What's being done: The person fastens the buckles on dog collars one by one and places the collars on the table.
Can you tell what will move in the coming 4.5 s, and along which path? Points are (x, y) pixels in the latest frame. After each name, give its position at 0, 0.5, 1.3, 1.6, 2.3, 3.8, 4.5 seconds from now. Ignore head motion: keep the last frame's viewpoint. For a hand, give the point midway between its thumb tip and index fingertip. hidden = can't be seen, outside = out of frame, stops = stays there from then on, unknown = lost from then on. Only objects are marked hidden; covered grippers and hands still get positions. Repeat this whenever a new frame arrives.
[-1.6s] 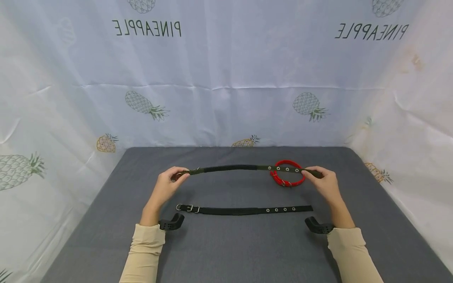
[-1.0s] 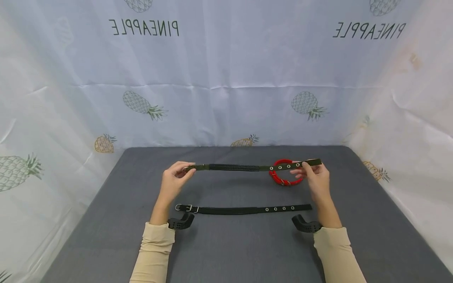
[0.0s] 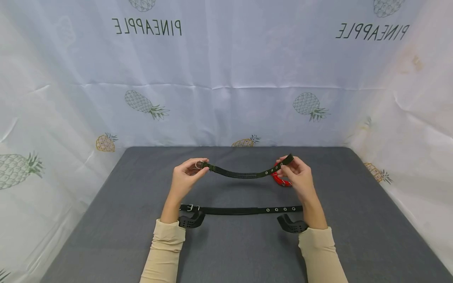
olive green dog collar: (243, 175) (245, 187) (245, 203) (245, 203) (249, 202) (246, 203) (243, 201)
left hand: (207, 166) (217, 168) (222, 170) (225, 167) (233, 170) (245, 182) (243, 173)
right hand: (281, 163) (270, 164) (261, 169) (258, 169) (253, 172) (241, 177) (249, 169)

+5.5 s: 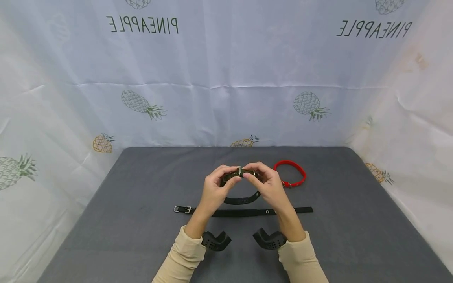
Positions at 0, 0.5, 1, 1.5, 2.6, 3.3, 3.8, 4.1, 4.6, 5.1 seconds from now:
left hand: (240, 176) (241, 177) (239, 174) (239, 174) (238, 174) (235, 172) (234, 171) (233, 171) (220, 165) (221, 164)

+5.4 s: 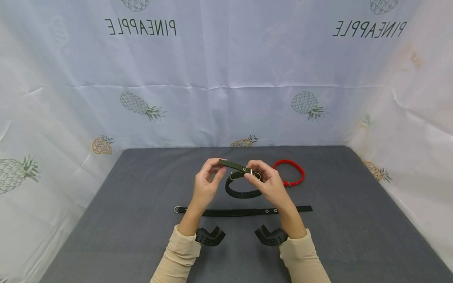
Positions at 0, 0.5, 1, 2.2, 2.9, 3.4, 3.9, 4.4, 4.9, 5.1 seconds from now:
left hand: (227, 168) (238, 176) (239, 175) (237, 176) (240, 182) (240, 178) (243, 183) (241, 182) (236, 178) (234, 176)

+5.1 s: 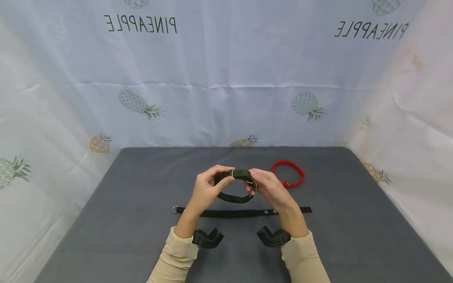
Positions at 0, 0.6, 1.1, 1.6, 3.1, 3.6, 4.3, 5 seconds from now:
olive green dog collar: (236, 199) (235, 198) (232, 193) (233, 192) (237, 167) (235, 162) stops
left hand: (234, 177) (231, 175) (224, 171) (224, 170) (191, 185) (187, 191) (184, 195) (183, 195)
right hand: (248, 178) (248, 177) (254, 179) (252, 181) (247, 184) (242, 178) (236, 174) (234, 176)

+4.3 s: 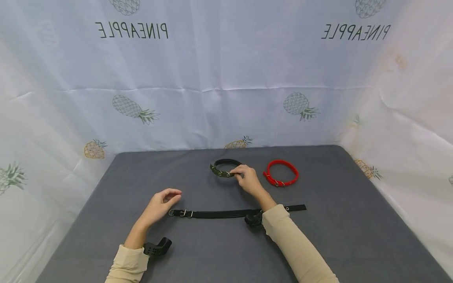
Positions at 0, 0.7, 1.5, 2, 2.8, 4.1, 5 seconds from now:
black dog collar: (234, 214) (234, 214) (234, 214) (234, 214) (234, 214) (235, 214) (235, 200)
left hand: (179, 197) (179, 197) (180, 197) (181, 196) (179, 196) (183, 217) (179, 204)
right hand: (231, 175) (229, 177) (227, 182) (228, 183) (252, 191) (294, 212) (302, 193)

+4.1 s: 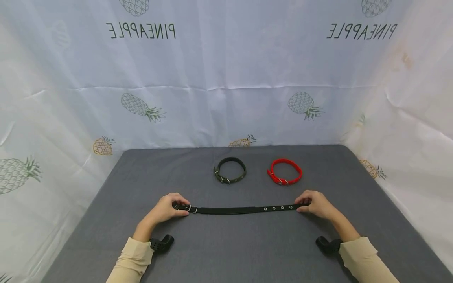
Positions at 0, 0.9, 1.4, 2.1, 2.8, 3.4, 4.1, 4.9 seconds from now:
black dog collar: (239, 211) (239, 197) (241, 185) (242, 167) (241, 173) (241, 188) (242, 197) (237, 201)
left hand: (188, 212) (184, 200) (185, 185) (184, 174) (196, 169) (213, 172) (221, 174) (226, 171)
right hand: (297, 210) (305, 191) (306, 182) (303, 171) (286, 161) (264, 169) (252, 172) (249, 175)

